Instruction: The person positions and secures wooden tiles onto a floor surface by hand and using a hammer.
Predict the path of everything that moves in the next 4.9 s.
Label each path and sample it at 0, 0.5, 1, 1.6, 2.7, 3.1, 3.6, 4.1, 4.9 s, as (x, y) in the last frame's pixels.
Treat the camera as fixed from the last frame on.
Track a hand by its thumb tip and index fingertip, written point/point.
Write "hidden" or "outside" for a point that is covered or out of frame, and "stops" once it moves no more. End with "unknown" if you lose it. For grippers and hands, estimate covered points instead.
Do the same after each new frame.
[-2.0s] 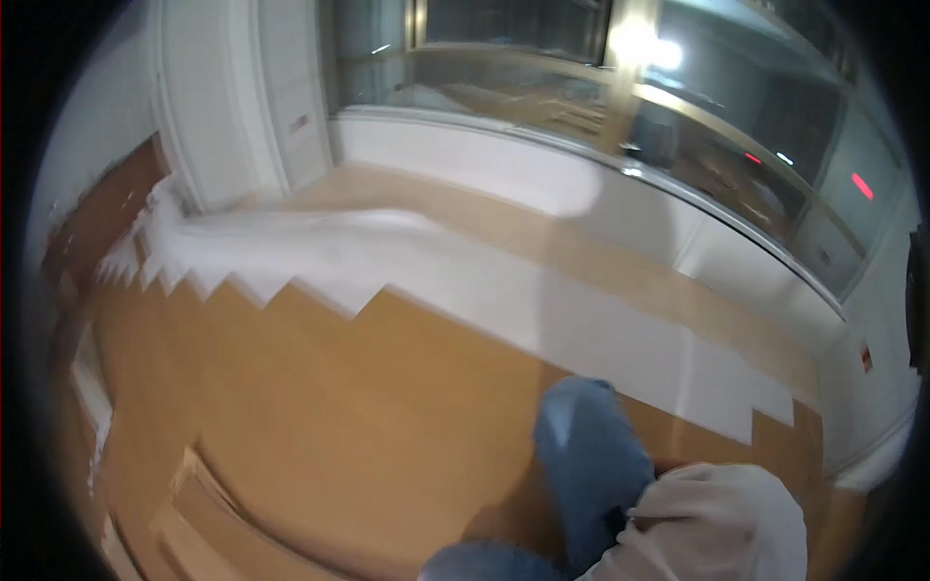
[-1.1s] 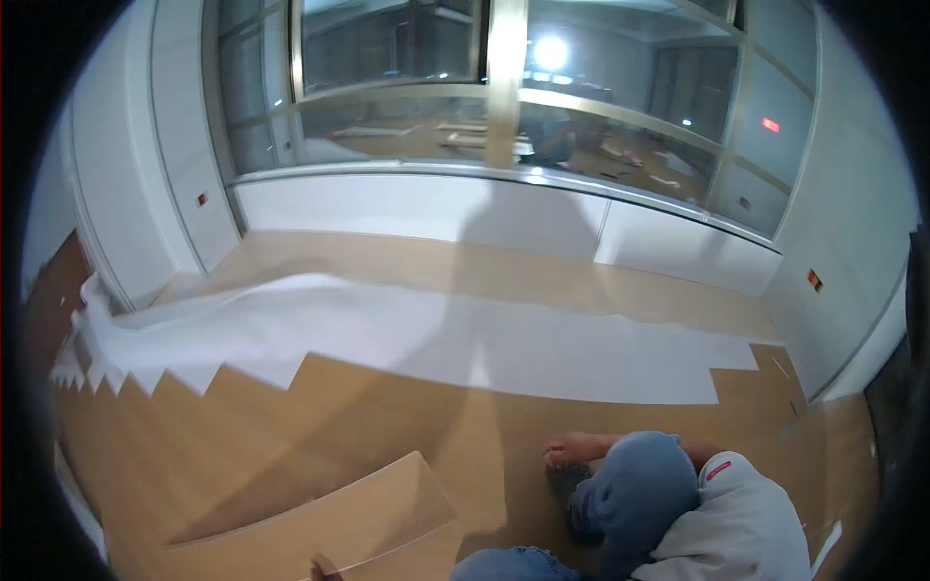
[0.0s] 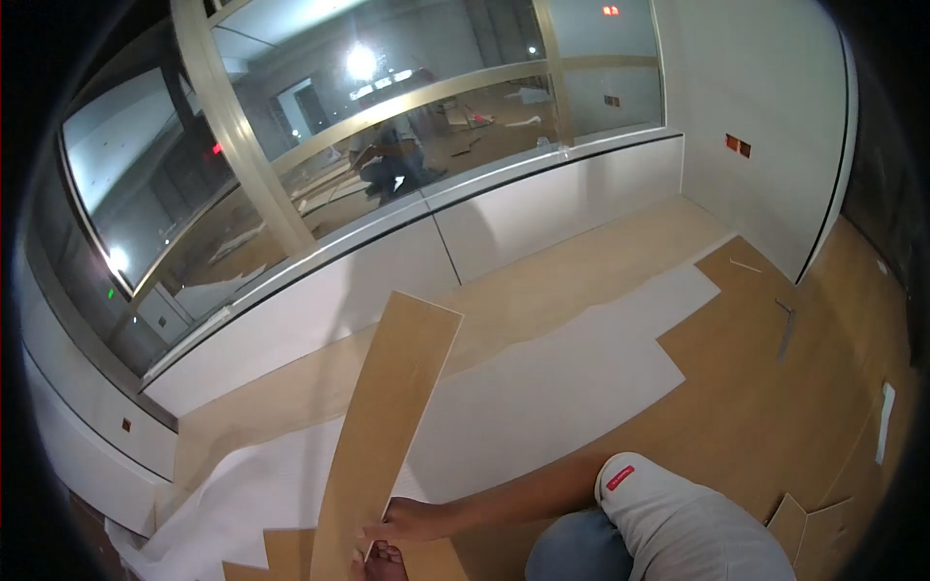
long wooden floor plank: (363, 465) (481, 413) (561, 432) (552, 442) (554, 451) (553, 450) (556, 455) (534, 463) (533, 471)
claw hammer: hidden hidden (674, 513) (674, 513) (674, 513) (674, 513) (674, 513) (674, 513) (683, 536)
left hand: (354, 560)/(367, 541) (418, 483)/(397, 470) (436, 488)/(427, 493) (433, 456)/(415, 460) (439, 451)/(419, 454) (436, 454)/(417, 458) (445, 460)/(435, 468) (455, 450)/(457, 464) (453, 457)/(451, 464)
right hand: (372, 541)/(361, 530) (518, 409)/(504, 406) (626, 388)/(616, 393) (635, 412)/(626, 428) (641, 422)/(633, 437) (638, 419)/(643, 440) (640, 416)/(649, 437) (644, 415)/(654, 435) (680, 554)/(697, 545)

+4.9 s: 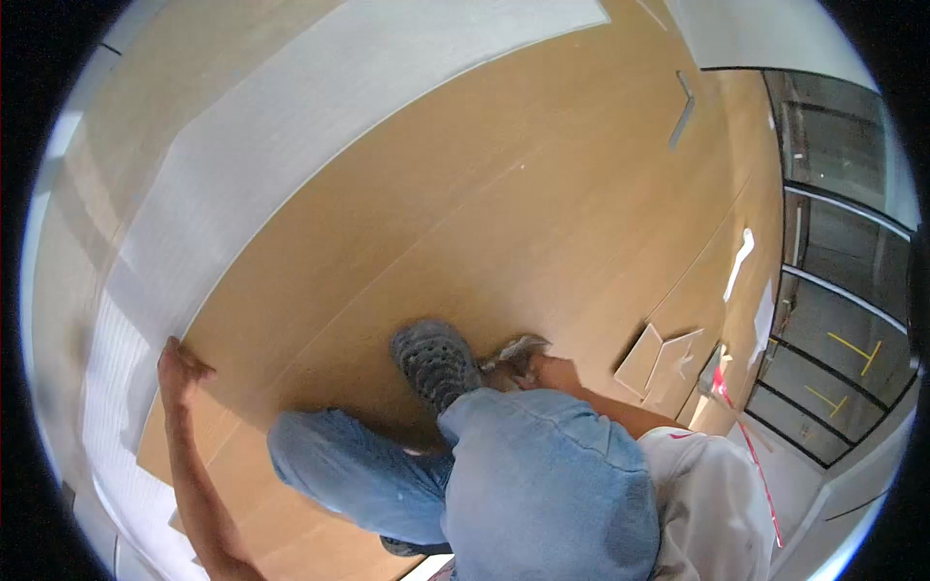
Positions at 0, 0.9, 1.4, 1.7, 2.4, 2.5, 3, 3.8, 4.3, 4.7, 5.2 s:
long wooden floor plank: (283, 290) (274, 296) (297, 272) (294, 279) (288, 282) (284, 278) (245, 322) (211, 326) stops
claw hammer: (520, 360) (457, 18) (457, 33) (455, 40) (446, 41) (457, 40) (573, 186) (574, 236) (602, 229) stops
left hand: (180, 342)/(185, 357) (189, 363)/(182, 371) (198, 384)/(179, 369) (196, 381)/(181, 368) (191, 371)/(186, 366) (192, 358)/(191, 361) (208, 341)/(188, 322) (196, 359)/(168, 371) (233, 394)/(205, 398) stops
right hand: (520, 383)/(537, 364) (470, 11)/(467, 12) (469, 10)/(468, 9) (478, 12)/(472, 10) (475, 18)/(466, 15) (484, 20)/(477, 15) (568, 192)/(581, 171) (568, 232)/(575, 216) (541, 181)/(555, 155) (486, 118)/(513, 93) (491, 127)/(516, 98)

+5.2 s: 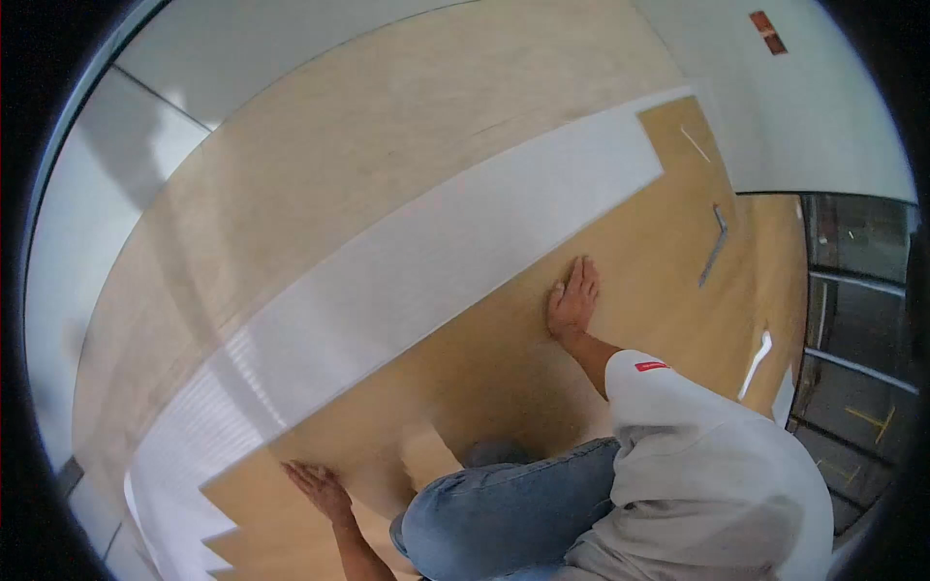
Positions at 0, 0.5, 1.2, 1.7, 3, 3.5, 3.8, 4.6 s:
long wooden floor plank with white underside: outside outside outside outside outside (537, 417) (577, 321) (441, 225)
left hand: (320, 468)/(293, 462) (351, 502)/(321, 480) (519, 561)/(522, 562) (512, 553)/(513, 546) outside/(367, 573) (348, 479)/(340, 460) (327, 449)/(330, 439) (307, 278)/(284, 302)
right hand: (557, 285)/(578, 260) (571, 244)/(582, 224) (429, 321)/(417, 302) (394, 358)/(385, 342) (568, 315)/(558, 305) (653, 216)/(656, 216) (668, 209)/(668, 214) (618, 207)/(610, 212)

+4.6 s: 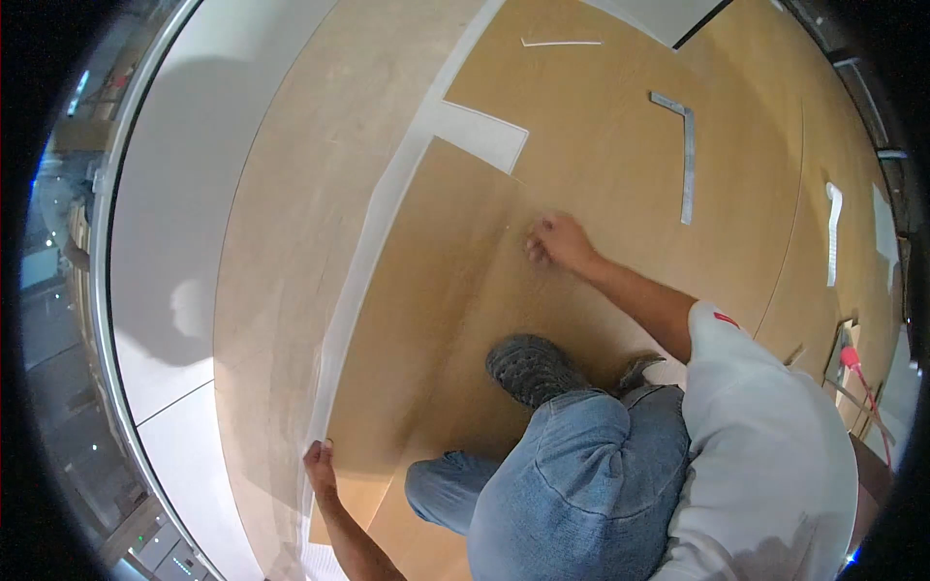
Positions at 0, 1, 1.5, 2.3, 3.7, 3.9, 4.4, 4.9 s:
long wooden floor plank with white underside: (403, 334) (411, 288) (409, 288) (411, 290) (408, 294) (415, 284) (412, 290) (411, 302)
left hand: (327, 439)/(323, 458) (319, 389)/(318, 418) (318, 393)/(320, 420) (318, 389)/(324, 415) (325, 398)/(332, 417) (322, 402)/(326, 428) (335, 397)/(337, 418) (341, 393)/(343, 408)
right hand: (531, 226)/(530, 234) (503, 185)/(504, 206) (504, 183)/(506, 204) (510, 182)/(510, 201) (525, 119)/(522, 93) (535, 124)/(529, 95) (533, 137)/(526, 95) (534, 149)/(528, 96)

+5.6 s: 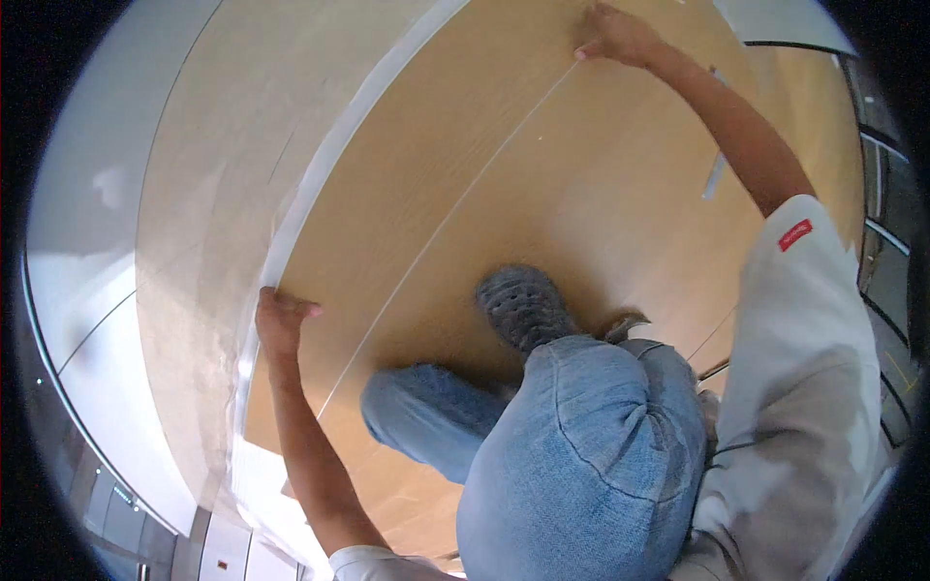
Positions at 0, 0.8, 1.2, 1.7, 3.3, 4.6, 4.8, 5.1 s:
long wooden floor plank with white underside: (371, 225) (377, 207) (375, 216) (373, 238) (358, 245) (388, 210) stops
claw hammer: (625, 327) (626, 325) (587, 32) outside (482, 65) outside outside outside
right hand: (577, 49)/(578, 33) (633, 342)/(633, 326) (610, 53)/(614, 33) outside (519, 69)/(520, 47) outside outside outside

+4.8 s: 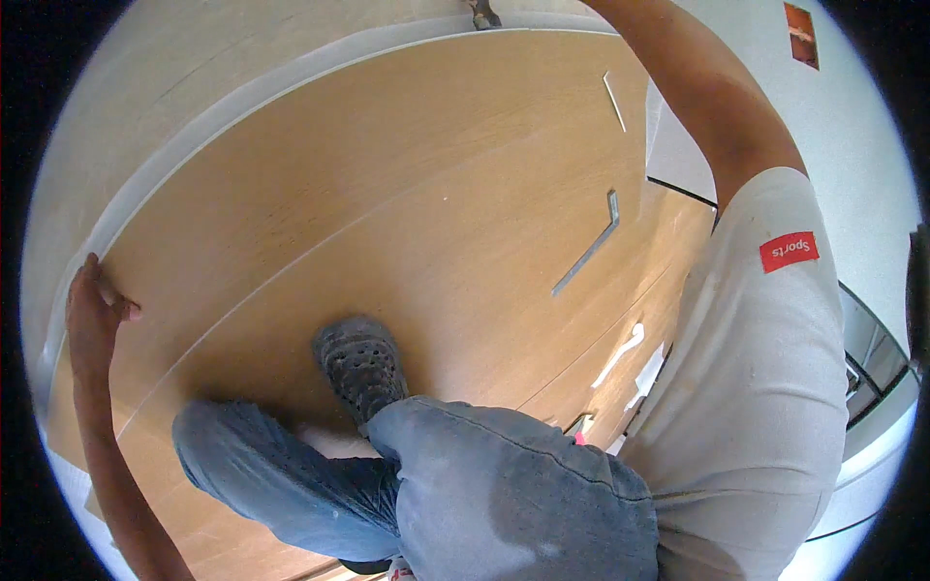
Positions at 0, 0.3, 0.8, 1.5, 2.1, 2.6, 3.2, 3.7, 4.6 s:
long wooden floor plank with white underside: (240, 200) (242, 206) (247, 201) (246, 204) (238, 196) (241, 196) (246, 193) (250, 180) (224, 197)
claw hammer: (482, 12) outside outside (525, 5) (531, 7) (535, 4) outside (540, 210) (562, 219)
left hand: (109, 292)/(93, 249) (113, 291)/(96, 256) (122, 297)/(107, 268) (120, 305)/(112, 280) (116, 290)/(106, 255) (113, 294)/(98, 255) (109, 304)/(97, 271) (118, 294)/(105, 270) (123, 256)/(98, 281)
right hand: outside outside outside outside outside outside (583, 4)/outside (529, 218)/(547, 216) (480, 18)/(491, 36)

